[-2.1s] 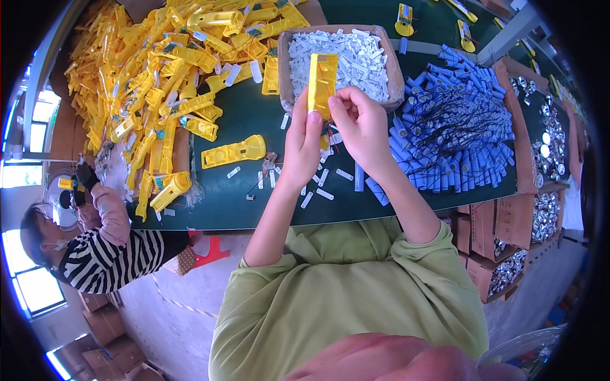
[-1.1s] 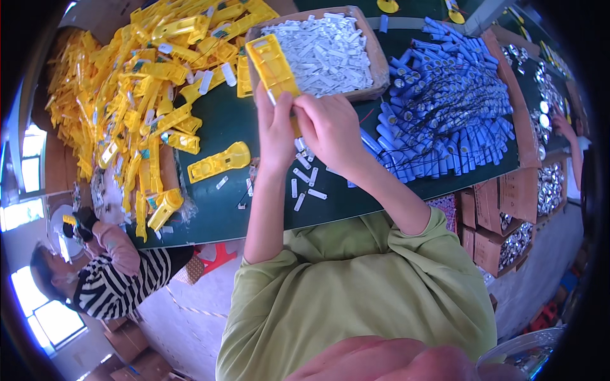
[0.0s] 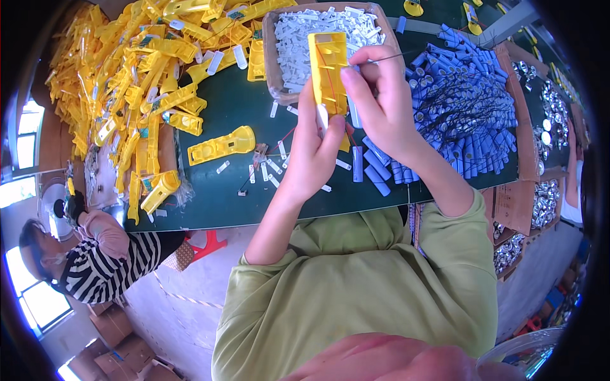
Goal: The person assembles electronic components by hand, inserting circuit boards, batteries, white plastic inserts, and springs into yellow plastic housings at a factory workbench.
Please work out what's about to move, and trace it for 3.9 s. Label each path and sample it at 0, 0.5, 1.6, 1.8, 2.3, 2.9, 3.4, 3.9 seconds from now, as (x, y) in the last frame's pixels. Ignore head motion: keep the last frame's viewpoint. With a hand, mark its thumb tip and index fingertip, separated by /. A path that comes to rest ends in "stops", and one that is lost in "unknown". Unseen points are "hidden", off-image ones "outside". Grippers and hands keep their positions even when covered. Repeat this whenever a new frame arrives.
yellow plastic housing: (330, 81) (318, 87) (284, 103) (289, 104) (311, 116) (312, 104) (304, 105) (313, 106)
blue battery with wire: (355, 97) (325, 89) (285, 97) (289, 98) (316, 124) (316, 111) (309, 114) (323, 121)
small white plastic insert: hidden hidden hidden (334, 19) (334, 71) (323, 68) (313, 66) (315, 74)
left hand: (339, 119)/(318, 71) (333, 123)/(316, 86) (284, 123)/(279, 95) (288, 124)/(279, 96) (304, 150)/(292, 107) (316, 147)/(295, 100) (311, 148)/(294, 100) (308, 150)/(285, 105)
right hand: (346, 73)/(350, 64) (325, 64)/(331, 67) (339, 27)/(336, 20) (341, 34)/(339, 30) (332, 74)/(332, 65) (328, 63)/(335, 55) (325, 70)/(326, 52) (331, 73)/(330, 63)

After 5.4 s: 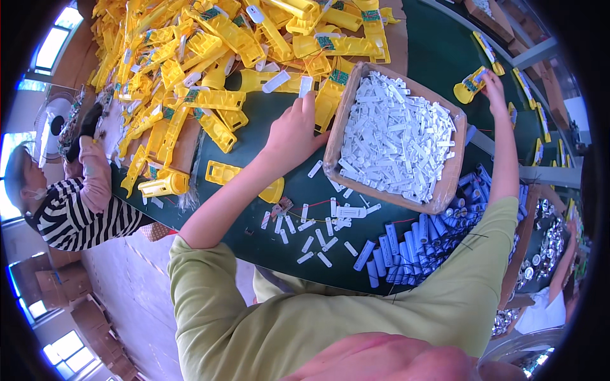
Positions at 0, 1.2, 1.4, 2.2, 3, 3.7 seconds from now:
yellow plastic housing: (471, 85) (485, 101) (485, 101) (485, 101) hidden hidden
yellow plastic housing: (329, 98) (158, 228) (133, 235) (395, 262) (382, 298) (383, 261)
blue battery with wire: (478, 79) (489, 97) (489, 97) (489, 97) hidden hidden
left hand: (327, 133)/(314, 97) (203, 312)/(219, 119) (202, 307)/(179, 133) (370, 276)/(389, 245) (344, 307)/(372, 293) (356, 272)/(374, 239)
right hand: (482, 71)/(482, 70) (317, 262)/(303, 242) (358, 268)/(345, 251) (484, 221)/(450, 219) (399, 269)/(407, 258) (379, 275)/(375, 248)

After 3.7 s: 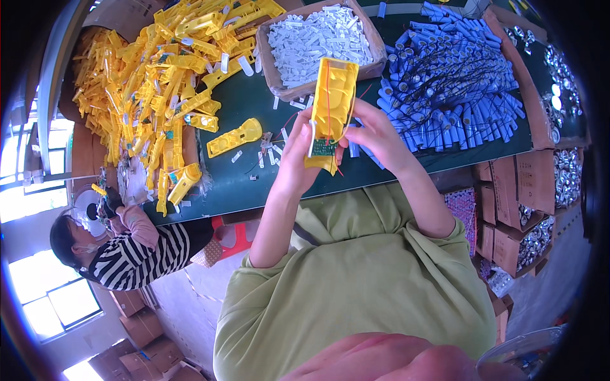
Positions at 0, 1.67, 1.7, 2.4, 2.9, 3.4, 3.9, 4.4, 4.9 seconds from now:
yellow plastic housing: (331, 110) (305, 81) (304, 81) (302, 82) (296, 82) (298, 84) (313, 84) (319, 86) (314, 74)
blue battery with wire: hidden hidden hidden hidden hidden (385, 20) (406, 28) (403, 38) (320, 76)
left hand: (305, 123)/(327, 109) (302, 101)/(304, 84) (304, 99)/(305, 82) (305, 105)/(305, 85) (295, 102)/(303, 86) (298, 102)/(306, 90) (312, 106)/(317, 85) (318, 108)/(323, 84) (322, 105)/(314, 79)
right hand: (349, 132)/(328, 113) (319, 111)/(325, 111) (319, 110)/(324, 110) (404, 44)/(400, 39) (402, 47)/(403, 37) (386, 32)/(383, 19) (409, 24)/(397, 10) (394, 34)/(396, 12) (308, 65)/(311, 59)

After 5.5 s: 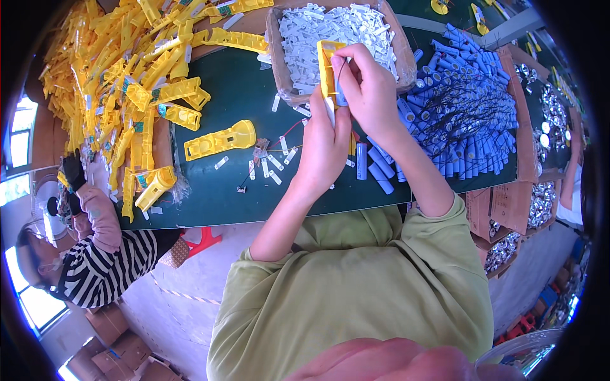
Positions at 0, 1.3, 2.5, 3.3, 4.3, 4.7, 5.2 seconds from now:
yellow plastic housing: (331, 81) (312, 93) (348, 111) (362, 87) (422, 1) outside outside
blue battery with wire: (341, 84) (310, 89) (355, 124) (368, 82) outside outside outside
small white plastic insert: hidden (370, 34) (371, 78) hidden hidden hidden hidden
left hand: (341, 109)/(333, 89) (311, 117)/(310, 91) (339, 154)/(329, 113) (363, 116)/(358, 86) (240, 15)/(237, 3) outside (109, 10)/outside
right hand: (335, 63)/(339, 60) (370, 30)/(367, 32) (383, 90)/(389, 87) (366, 89)/(361, 44) outside outside (341, 78)/(338, 14)

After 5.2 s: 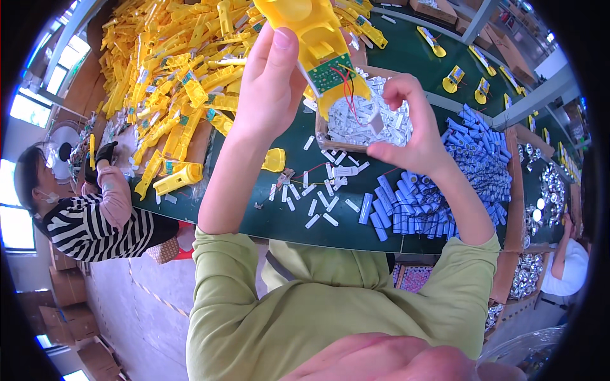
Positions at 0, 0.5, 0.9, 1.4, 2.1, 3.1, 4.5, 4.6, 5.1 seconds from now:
yellow plastic housing: (313, 38) (296, 38) (368, 112) (400, 175) (387, 154) (379, 135) (396, 151) (395, 152) (380, 152)
blue battery with wire: hidden hidden hidden hidden hidden hidden (417, 166) (409, 164) (391, 155)
left hand: (268, 31)/(315, 9) (273, 46)/(302, 47) (348, 127)/(364, 120) (383, 189)/(393, 163) (368, 161)/(374, 140) (376, 154)/(378, 140) (390, 182)/(397, 149) (390, 181)/(394, 145) (380, 177)/(382, 150)
right hand: (369, 133)/(379, 89) (425, 159)/(411, 117) (416, 144)/(398, 158) (442, 137)/(413, 129) (378, 182)/(394, 172) (374, 171)/(381, 176) (410, 153)/(426, 142) (404, 150)/(415, 144) (398, 141)/(403, 141)

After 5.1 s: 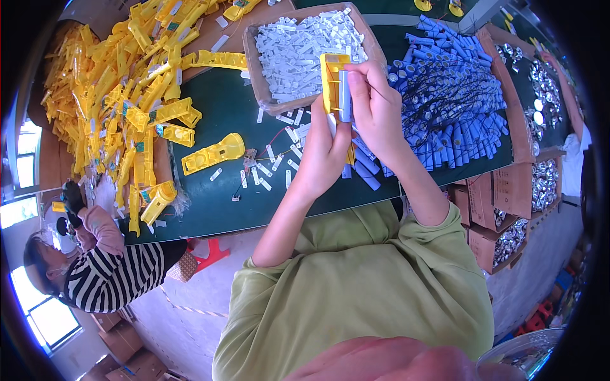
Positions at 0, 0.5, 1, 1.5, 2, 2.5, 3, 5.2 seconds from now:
yellow plastic housing: (334, 95) (320, 90) (320, 90) (319, 90) (332, 93) (320, 92) (294, 98) (289, 116)
blue battery with wire: (345, 95) (367, 116) (347, 135) (346, 117) (344, 98) (327, 89) (293, 92) (293, 116)
left hand: (343, 123)/(336, 92) (328, 118)/(322, 88) (329, 110)/(321, 87) (324, 110)/(324, 88) (341, 125)/(332, 88) (336, 121)/(329, 95) (301, 123)/(296, 96) (296, 147)/(285, 111)
right hand: (347, 76)/(354, 73) (343, 112)/(349, 106) (337, 129)/(342, 124) (337, 132)/(340, 127) (336, 92)/(340, 76) (319, 86)/(330, 77) (295, 112)/(291, 64) (312, 81)/(306, 91)

